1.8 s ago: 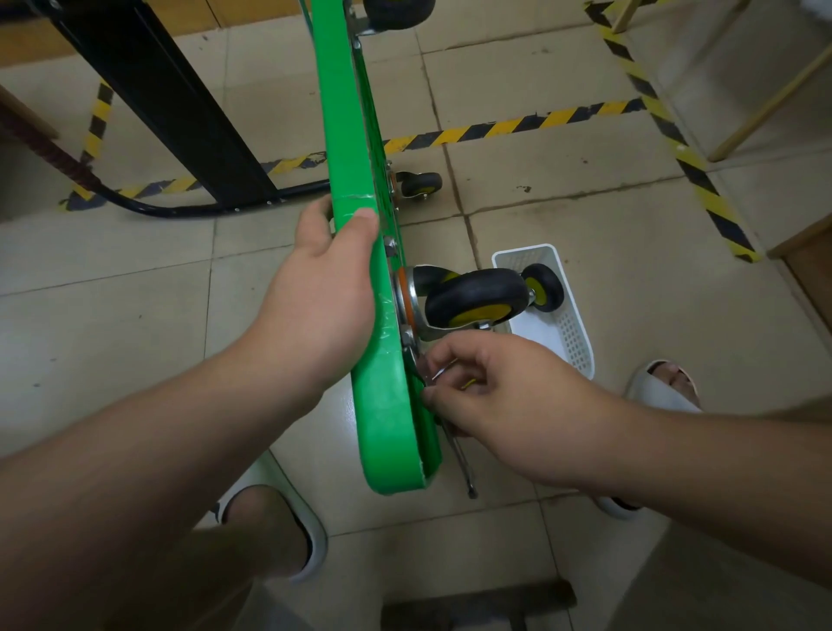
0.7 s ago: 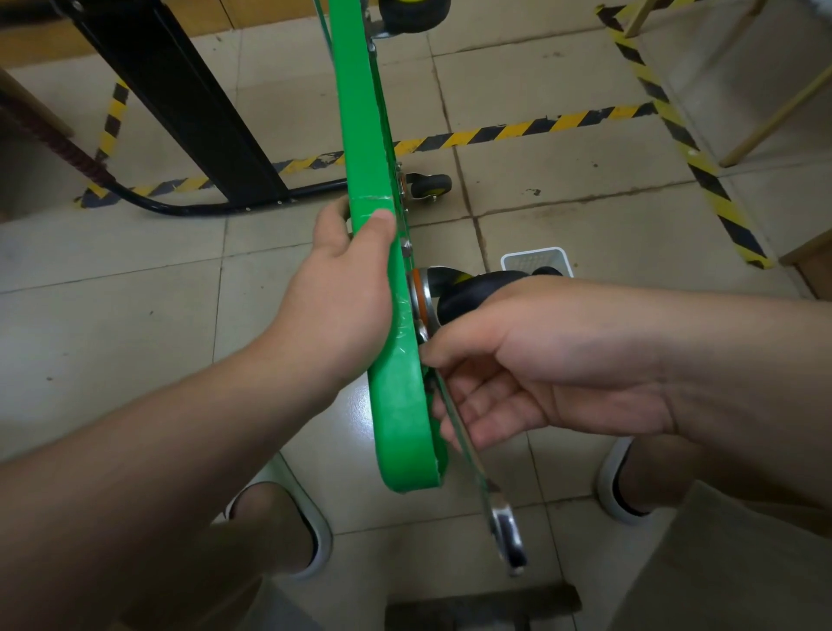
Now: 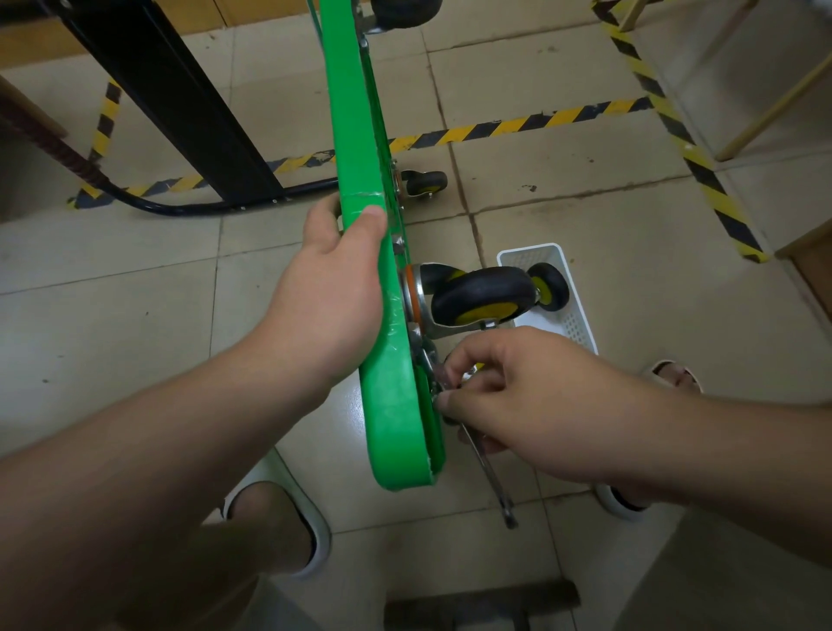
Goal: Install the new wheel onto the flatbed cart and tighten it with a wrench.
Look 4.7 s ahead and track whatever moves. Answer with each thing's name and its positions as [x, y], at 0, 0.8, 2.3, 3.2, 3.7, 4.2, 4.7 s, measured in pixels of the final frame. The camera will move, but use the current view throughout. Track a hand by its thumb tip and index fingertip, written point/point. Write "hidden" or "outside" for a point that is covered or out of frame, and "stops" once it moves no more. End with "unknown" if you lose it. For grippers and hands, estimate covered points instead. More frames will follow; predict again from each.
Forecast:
silver open-end wrench: [468, 435] [468, 414] [456, 415] [469, 425] [491, 491] [457, 423] [444, 416]
right hand: [432, 395]/[446, 399] [415, 348]/[406, 365] [427, 386]/[428, 376] [416, 351]/[412, 380] [440, 434]/[457, 445] [427, 386]/[428, 378] [419, 386]/[422, 381]

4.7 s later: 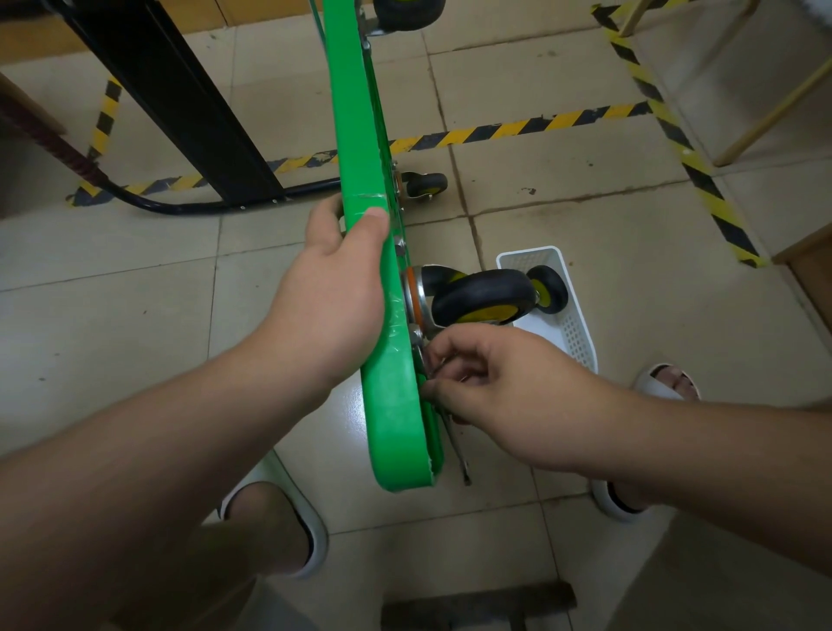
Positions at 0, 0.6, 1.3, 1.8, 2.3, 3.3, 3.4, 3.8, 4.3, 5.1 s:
silver open-end wrench: [445, 416] [455, 481] [467, 369] [439, 298] [537, 494] [453, 422] [454, 431] [471, 460] [465, 451] [488, 441]
right hand: [421, 386]/[424, 382] [418, 393]/[421, 410] [415, 337]/[401, 357] [400, 310]/[396, 318] [452, 436]/[459, 453] [425, 391]/[420, 382] [429, 393]/[421, 387] [430, 382]/[429, 409] [415, 372]/[407, 406] [426, 381]/[426, 404]

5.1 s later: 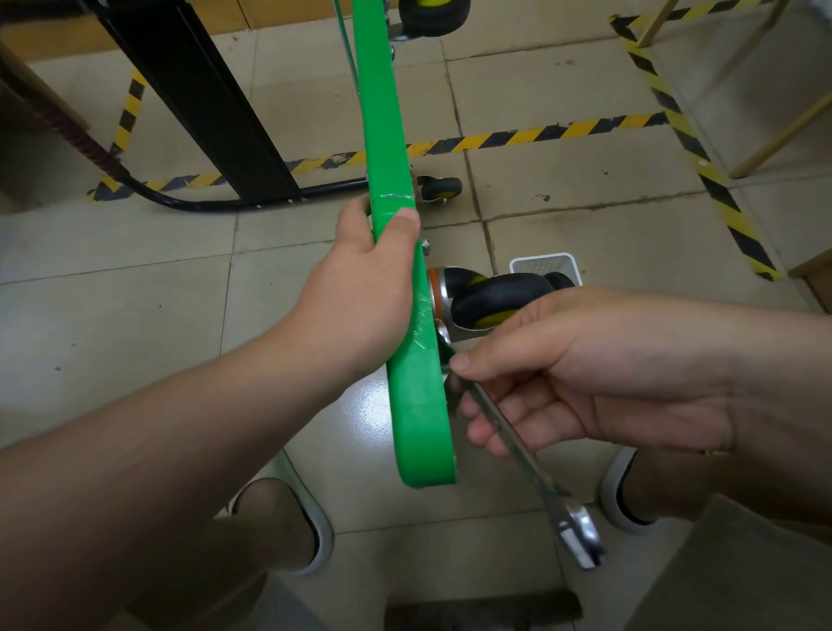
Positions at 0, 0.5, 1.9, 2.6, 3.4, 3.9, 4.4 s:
silver open-end wrench: [512, 442] [566, 488] [588, 344] hidden hidden [584, 383] [584, 383]
right hand: [451, 380]/[450, 404] [520, 453]/[521, 460] [599, 348]/[594, 344] unknown

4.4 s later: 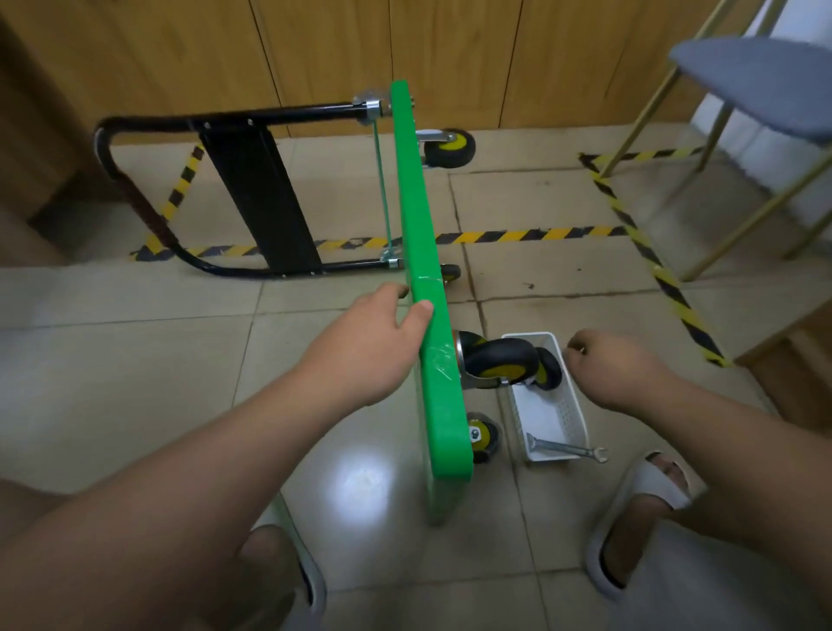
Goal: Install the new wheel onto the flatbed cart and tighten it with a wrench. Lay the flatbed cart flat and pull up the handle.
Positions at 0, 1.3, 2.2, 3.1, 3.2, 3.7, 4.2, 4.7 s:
green flatbed cart with black handle: [424, 267] [404, 280] [404, 280] [404, 280] [404, 280] [404, 280] [404, 280] [422, 229]
left hand: [432, 296]/[412, 282] [361, 214]/[330, 175] outside outside outside outside outside [96, 94]/[108, 89]
right hand: [569, 346]/[574, 355] [410, 179]/[421, 140] outside outside outside outside outside [127, 90]/[152, 88]

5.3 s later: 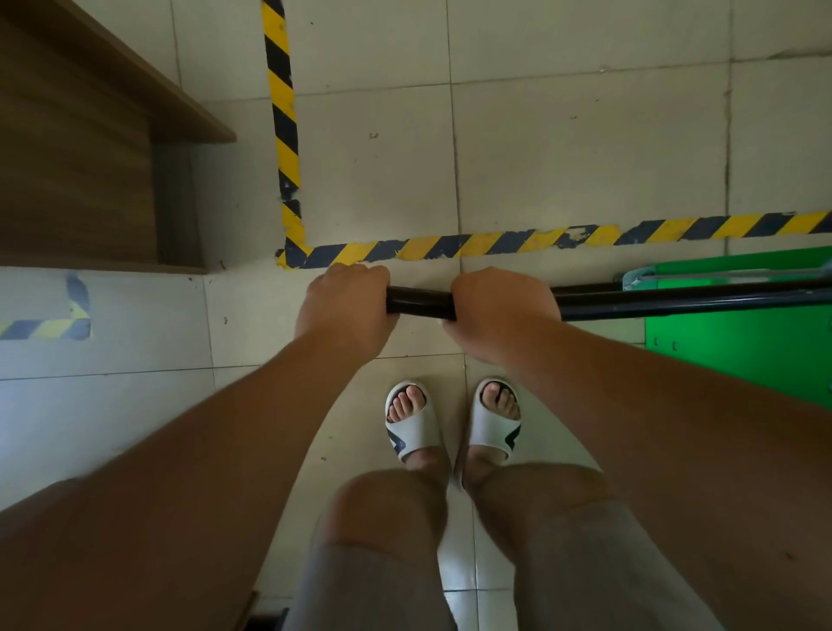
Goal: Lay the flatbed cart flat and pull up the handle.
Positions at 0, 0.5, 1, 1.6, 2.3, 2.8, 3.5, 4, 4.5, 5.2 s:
green flatbed cart with black handle: [774, 371] [802, 428] [692, 480] [653, 485] [694, 490] [696, 472] [668, 459] [687, 467] [716, 482] [749, 514]
left hand: [391, 296]/[382, 295] [429, 321]/[410, 323] [341, 298]/[312, 306] [582, 219]/[533, 195] [803, 114]/outside unknown
right hand: [447, 305]/[463, 309] [508, 339]/[519, 333] [463, 329]/[471, 325] [645, 295]/[658, 301] outside unknown

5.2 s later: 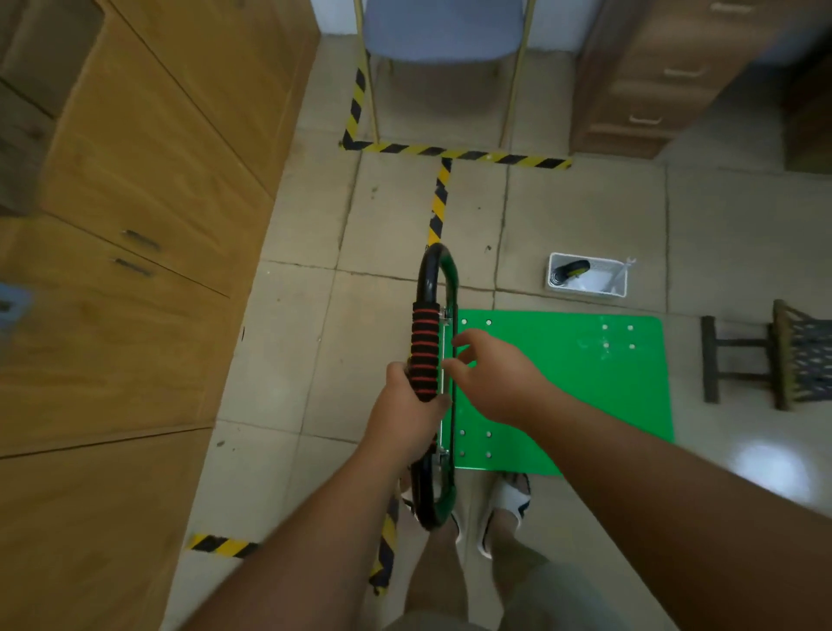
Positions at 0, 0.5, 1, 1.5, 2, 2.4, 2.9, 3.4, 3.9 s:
green flatbed cart with black handle: [562, 388] [557, 399] [570, 383] [665, 391] [667, 393] [564, 378] [465, 366] [498, 372] [600, 387]
left hand: [448, 389]/[423, 371] [439, 402]/[426, 374] [476, 395]/[467, 369] [570, 395]/[558, 375] [563, 395]/[552, 374] [449, 376]/[446, 354] [343, 364]/[340, 342] [386, 367]/[382, 350] [487, 383]/[483, 367]
right hand: [442, 354]/[451, 336] [427, 351]/[441, 333] [464, 341]/[470, 333] [557, 343]/[557, 337] [554, 340]/[560, 335] [444, 326]/[451, 322] [344, 313]/[357, 312] [385, 315]/[395, 315] [482, 330]/[487, 328]

